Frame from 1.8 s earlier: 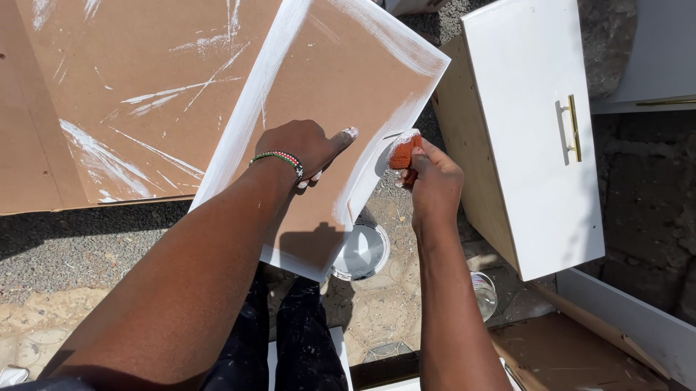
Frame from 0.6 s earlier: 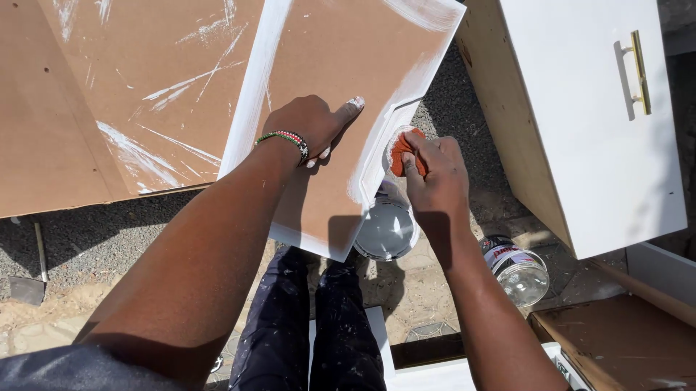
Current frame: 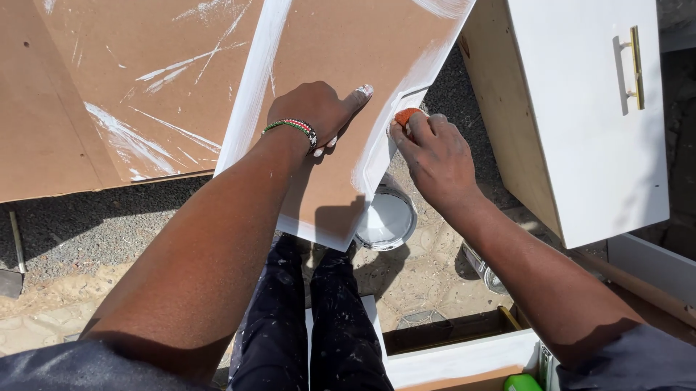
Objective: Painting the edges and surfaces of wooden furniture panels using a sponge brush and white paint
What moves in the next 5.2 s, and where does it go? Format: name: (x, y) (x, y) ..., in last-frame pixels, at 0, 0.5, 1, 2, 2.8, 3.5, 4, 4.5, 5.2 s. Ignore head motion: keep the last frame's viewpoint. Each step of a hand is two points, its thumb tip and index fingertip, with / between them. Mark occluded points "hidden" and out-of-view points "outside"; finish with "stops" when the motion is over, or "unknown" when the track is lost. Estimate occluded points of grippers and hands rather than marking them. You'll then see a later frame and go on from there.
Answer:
orange paint sponge: (406, 118) (450, 112) (379, 178) (370, 188) (410, 127) (396, 194) (384, 163) (502, 85) (435, 105)
left hand: (376, 94)/(340, 140) (373, 87)/(332, 143) (372, 88)/(337, 145) (379, 89)/(342, 145) (392, 97)/(343, 147) (388, 91)/(342, 142) (387, 91)/(343, 140) (370, 81)/(337, 131) (367, 80)/(337, 138)
right hand: (408, 140)/(397, 131) (466, 115)/(446, 102) (382, 183)/(385, 191) (378, 182)/(377, 200) (413, 104)/(408, 114) (400, 195)/(394, 186) (389, 183)/(382, 181) (506, 99)/(500, 87) (438, 105)/(439, 88)

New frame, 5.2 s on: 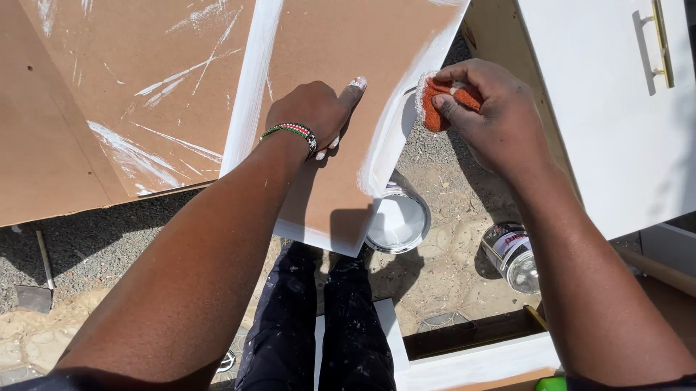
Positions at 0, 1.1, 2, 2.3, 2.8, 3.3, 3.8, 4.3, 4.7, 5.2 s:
orange paint sponge: (436, 101) (379, 196) (386, 161) (384, 190) (443, 108) (416, 179) (408, 120) (463, 11) (459, 86) (385, 154)
left hand: (362, 79)/(334, 143) (362, 80)/(336, 142) (369, 84)/(340, 146) (366, 84)/(333, 147) (369, 85)/(335, 148) (369, 85)/(338, 147) (388, 91)/(345, 151) (382, 94)/(337, 152) stops
right hand: (439, 100)/(439, 82) (403, 201)/(400, 208) (398, 162)/(386, 140) (393, 190)/(384, 173) (450, 100)/(450, 97) (423, 174)/(424, 167) (403, 103)/(393, 98) outside (463, 89)/(459, 74) (387, 139)/(377, 135)

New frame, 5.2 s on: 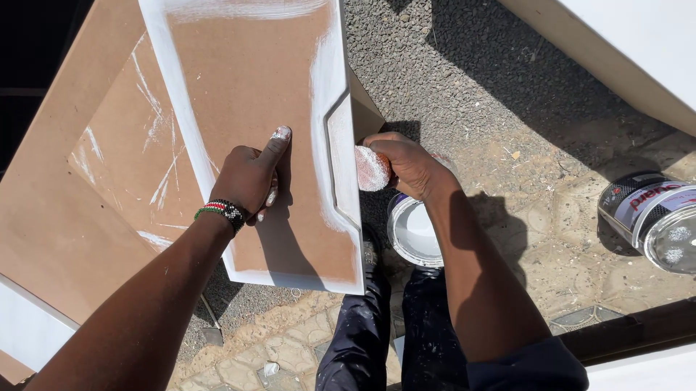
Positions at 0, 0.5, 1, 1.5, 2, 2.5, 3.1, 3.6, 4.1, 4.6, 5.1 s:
orange paint sponge: (372, 167) (367, 131) (372, 276) (383, 188) (377, 218) (382, 254) (371, 272) (357, 230) (355, 229) (375, 233) (348, 252)
left hand: (293, 127)/(275, 201) (292, 133)/(278, 202) (291, 134)/(278, 201) (282, 129)/(263, 199) (285, 127)/(265, 198) (282, 133)/(262, 201) (265, 128)/(261, 195) (259, 134)/(261, 199) (259, 126)/(264, 195) (266, 125)/(267, 195) (264, 125)/(263, 195)
right hand: (366, 152)/(358, 150) (377, 125)/(372, 118) (384, 275)/(374, 256) (396, 186)/(391, 162) (367, 198)/(369, 200) (375, 240)/(393, 242) (380, 269)/(378, 254) (363, 232)/(360, 205) (358, 221)/(355, 228) (376, 220)/(371, 219) (348, 253)/(346, 248)

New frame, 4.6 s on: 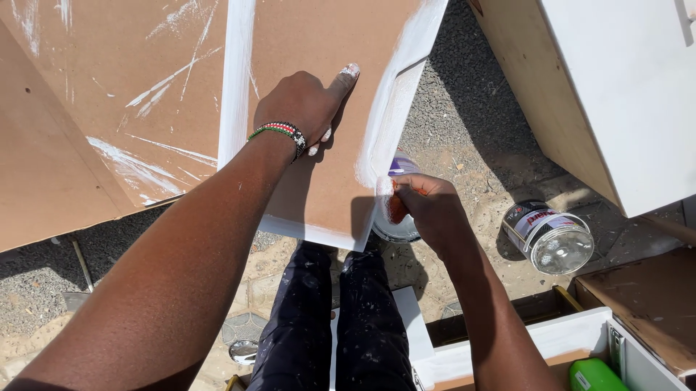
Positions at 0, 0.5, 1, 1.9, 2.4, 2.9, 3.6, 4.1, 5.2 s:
orange paint sponge: (391, 200) (375, 211) (407, 133) outside (411, 87) outside (446, 31) (378, 190) (401, 214)
left hand: (353, 66)/(328, 135) (353, 65)/(326, 134) (352, 70)/(327, 138) (334, 66)/(321, 136) (339, 63)/(323, 134) (353, 66)/(332, 136) (366, 71)/(333, 145) (362, 71)/(327, 140) (415, 288)/(400, 312)
right hand: (399, 188)/(387, 187) (376, 211)/(372, 208) (409, 133)/(405, 117) (439, 22)/outside (419, 76)/(418, 85) outside outside/(429, 8) (376, 177)/(365, 173) (401, 218)/(410, 209)

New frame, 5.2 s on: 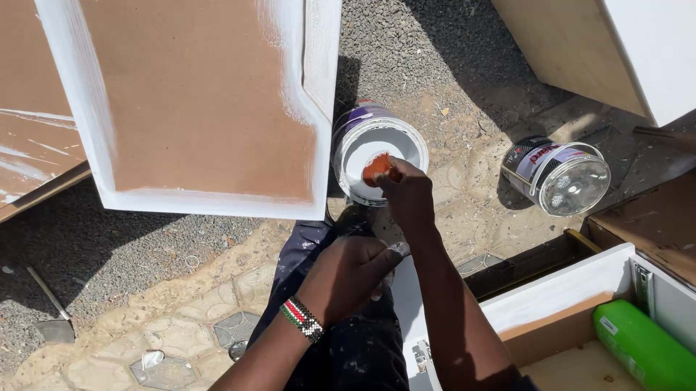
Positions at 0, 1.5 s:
left hand: (397, 253)/(381, 287) (339, 219)/(334, 235)
right hand: (377, 174)/(387, 161) (363, 161)/(365, 160)

